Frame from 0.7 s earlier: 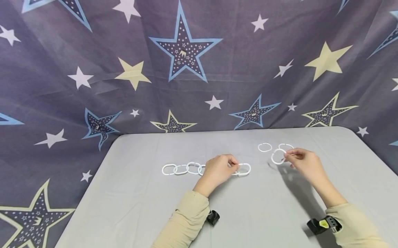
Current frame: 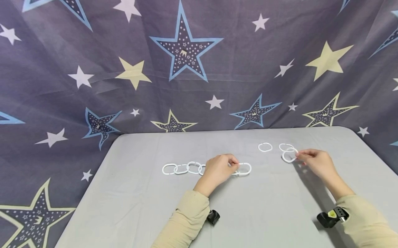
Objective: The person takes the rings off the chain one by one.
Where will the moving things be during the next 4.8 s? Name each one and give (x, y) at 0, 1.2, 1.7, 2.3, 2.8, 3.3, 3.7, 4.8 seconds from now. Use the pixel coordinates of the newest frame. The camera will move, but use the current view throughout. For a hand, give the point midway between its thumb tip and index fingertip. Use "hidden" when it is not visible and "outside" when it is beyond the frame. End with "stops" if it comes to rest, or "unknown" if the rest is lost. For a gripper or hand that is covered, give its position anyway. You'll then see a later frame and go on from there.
white plastic ring: (244, 169) (243, 168) (243, 168) (242, 167) (241, 166) (239, 164) stops
right hand: (291, 153) (293, 161) (294, 161) (285, 159) (261, 164) (241, 166) (236, 169) (232, 170)

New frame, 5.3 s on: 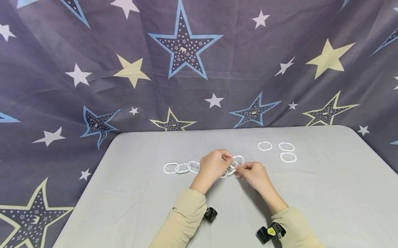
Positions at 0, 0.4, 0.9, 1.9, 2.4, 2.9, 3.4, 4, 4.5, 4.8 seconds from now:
white plastic ring: (237, 161) (235, 161) (231, 162) (225, 165) (224, 166) (223, 166) (221, 168) (220, 168) (218, 166) (218, 164)
chain of white plastic rings: (195, 167) (194, 167) (192, 167) (188, 168) (185, 169) (200, 174) stops
left hand: (229, 158) (226, 157) (223, 157) (219, 157) (218, 158) (218, 159) (216, 161) (215, 162) (214, 161) (214, 158)

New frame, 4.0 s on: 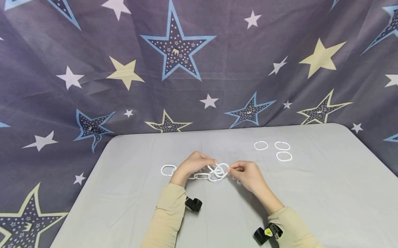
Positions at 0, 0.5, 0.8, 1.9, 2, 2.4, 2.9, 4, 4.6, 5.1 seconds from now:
white plastic ring: (216, 169) (214, 167) (213, 164) (219, 155) (219, 155) (221, 155) (227, 152) (236, 149) (240, 148) (240, 149)
chain of white plastic rings: (195, 176) (195, 175) (195, 175) (199, 174) (200, 173) (201, 174) (184, 171) (180, 172) stops
left hand: (211, 163) (210, 162) (209, 159) (210, 150) (211, 150) (214, 151) (219, 147) (227, 146) stops

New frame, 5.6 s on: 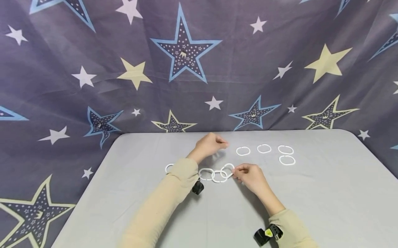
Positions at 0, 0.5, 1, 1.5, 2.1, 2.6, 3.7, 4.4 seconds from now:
chain of white plastic rings: (202, 174) (197, 174) (201, 177) (183, 171) (182, 170) (180, 170) (176, 170) (176, 170)
left hand: (224, 144) (216, 159) (214, 169) (216, 174) (217, 173) (215, 171) (211, 166) (211, 166)

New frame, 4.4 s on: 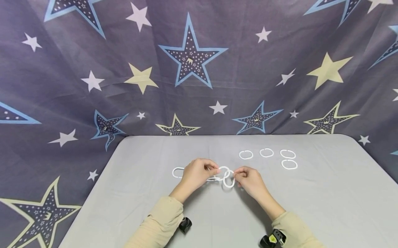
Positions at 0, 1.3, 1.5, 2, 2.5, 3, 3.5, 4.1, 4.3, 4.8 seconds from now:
white plastic ring: (229, 179) (232, 181) (232, 182) (241, 175) (257, 169) (267, 163) stops
right hand: (230, 174) (231, 176) (233, 176) (244, 171) (258, 166) (270, 161) (273, 161) (272, 167) stops

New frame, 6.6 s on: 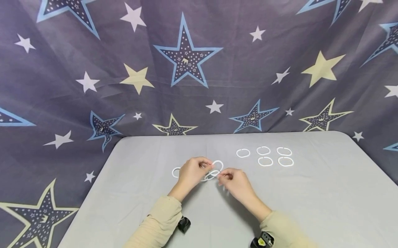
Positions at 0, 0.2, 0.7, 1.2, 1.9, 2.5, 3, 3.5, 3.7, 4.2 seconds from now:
white plastic ring: (216, 167) (216, 166) (215, 164) (212, 162) (209, 162) (206, 163) (205, 164) (203, 165) stops
left hand: (209, 165) (208, 164) (208, 163) (205, 160) (202, 160) (200, 161) (198, 161) stops
right hand: (213, 176) (210, 178) (203, 177) (201, 175) (202, 174) stops

